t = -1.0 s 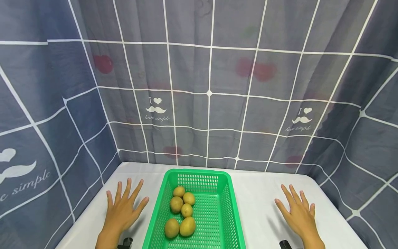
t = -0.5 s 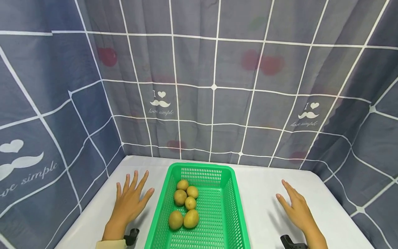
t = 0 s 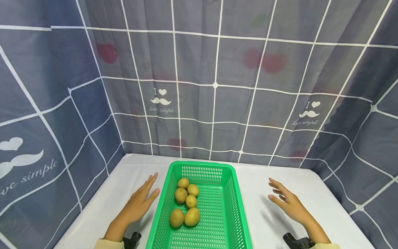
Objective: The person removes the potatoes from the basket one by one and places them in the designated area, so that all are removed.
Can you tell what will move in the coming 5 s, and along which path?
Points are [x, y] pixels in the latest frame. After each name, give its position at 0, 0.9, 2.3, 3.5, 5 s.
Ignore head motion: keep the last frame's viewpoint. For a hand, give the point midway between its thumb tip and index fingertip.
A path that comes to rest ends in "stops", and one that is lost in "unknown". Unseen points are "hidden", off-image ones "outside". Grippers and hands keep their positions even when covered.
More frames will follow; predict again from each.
left hand: [155, 183] [164, 194] stops
right hand: [269, 189] [248, 184] [210, 174] [194, 186] [195, 189]

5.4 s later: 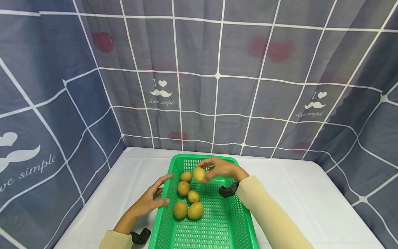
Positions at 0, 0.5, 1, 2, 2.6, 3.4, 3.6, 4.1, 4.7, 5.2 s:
small yellow potato: [199, 174] [210, 166] [225, 161] [255, 172] [259, 183] [259, 187] stops
right hand: [198, 177] [208, 169] [223, 163] [253, 175] [260, 185] [259, 191] [260, 191] [263, 188] [261, 180] [251, 175]

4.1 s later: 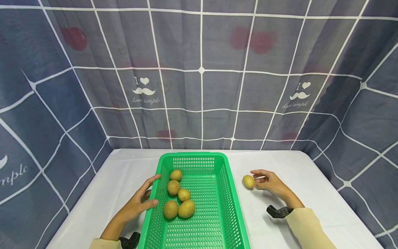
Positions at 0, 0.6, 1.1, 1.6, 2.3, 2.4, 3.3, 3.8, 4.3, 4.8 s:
right hand: [252, 182] [250, 174] [239, 170] [228, 167] [207, 166] [204, 168] [186, 173] [181, 185] [182, 195] [183, 196]

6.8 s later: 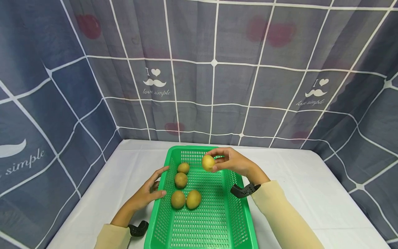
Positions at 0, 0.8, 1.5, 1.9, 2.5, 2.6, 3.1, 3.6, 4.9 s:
small round yellow potato: [208, 163] [224, 163] [243, 166] [250, 167] [258, 171] [259, 171] [267, 172] [269, 175] [268, 179]
right hand: [207, 165] [224, 165] [242, 168] [250, 169] [258, 174] [259, 174] [267, 175] stops

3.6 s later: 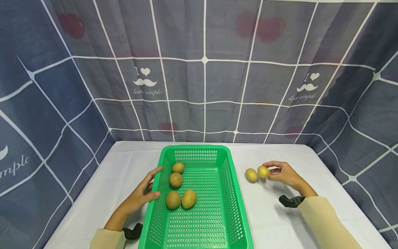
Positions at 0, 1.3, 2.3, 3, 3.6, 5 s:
right hand: [264, 174] [263, 172] [254, 165] [239, 163] [226, 163] [195, 174]

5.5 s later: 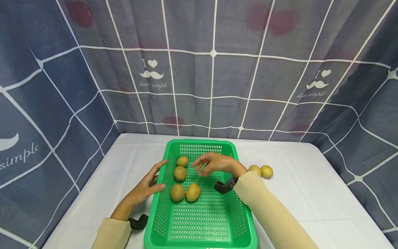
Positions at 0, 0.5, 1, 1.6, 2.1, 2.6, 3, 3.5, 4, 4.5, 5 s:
large oval yellow potato: [193, 192] [193, 192] [193, 192] [193, 193] [192, 190] [192, 182] [197, 178] [208, 168] [222, 162] [232, 159] [241, 158]
right hand: [195, 173] [191, 181] [193, 191] [193, 194] [193, 191] [192, 184] [198, 180] [210, 170] [223, 164] [234, 162] [243, 160]

